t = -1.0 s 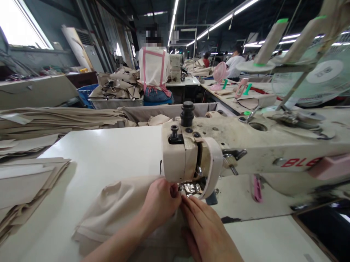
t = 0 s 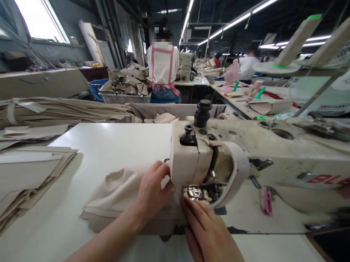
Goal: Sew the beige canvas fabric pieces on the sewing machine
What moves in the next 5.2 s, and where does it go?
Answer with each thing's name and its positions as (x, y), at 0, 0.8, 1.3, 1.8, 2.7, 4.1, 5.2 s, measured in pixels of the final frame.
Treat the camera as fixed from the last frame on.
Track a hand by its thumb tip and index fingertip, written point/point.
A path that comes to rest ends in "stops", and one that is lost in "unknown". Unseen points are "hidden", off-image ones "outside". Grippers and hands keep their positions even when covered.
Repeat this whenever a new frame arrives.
beige canvas pouch: (134, 199) (130, 202) (134, 192) (136, 190) (136, 187) (133, 190) (136, 181)
left hand: (177, 182)/(176, 183) (190, 222)/(188, 220) unknown
right hand: (192, 227)/(181, 208) (198, 241)/(181, 224) (202, 225)/(182, 207) (203, 221)/(187, 206) (208, 224)/(189, 202) (208, 210)/(188, 198) (212, 215)/(195, 201)

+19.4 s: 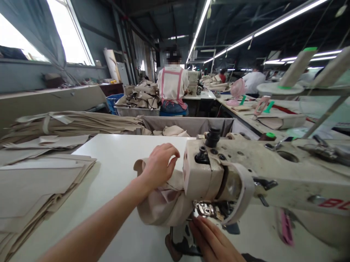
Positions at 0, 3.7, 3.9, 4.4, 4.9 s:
left hand: (179, 164)/(180, 165) outside outside outside outside
right hand: (206, 251)/(190, 228) outside unknown

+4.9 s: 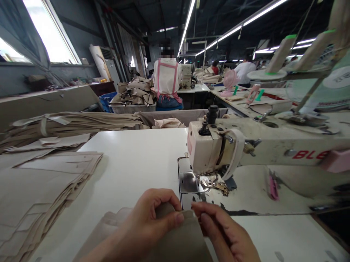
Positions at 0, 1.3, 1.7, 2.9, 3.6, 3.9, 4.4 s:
flat beige canvas piece: (156, 239) (167, 199) (160, 201) (166, 204) (158, 198) (161, 188) (157, 182)
right hand: (205, 218)/(197, 202) (208, 190)/(197, 191) unknown

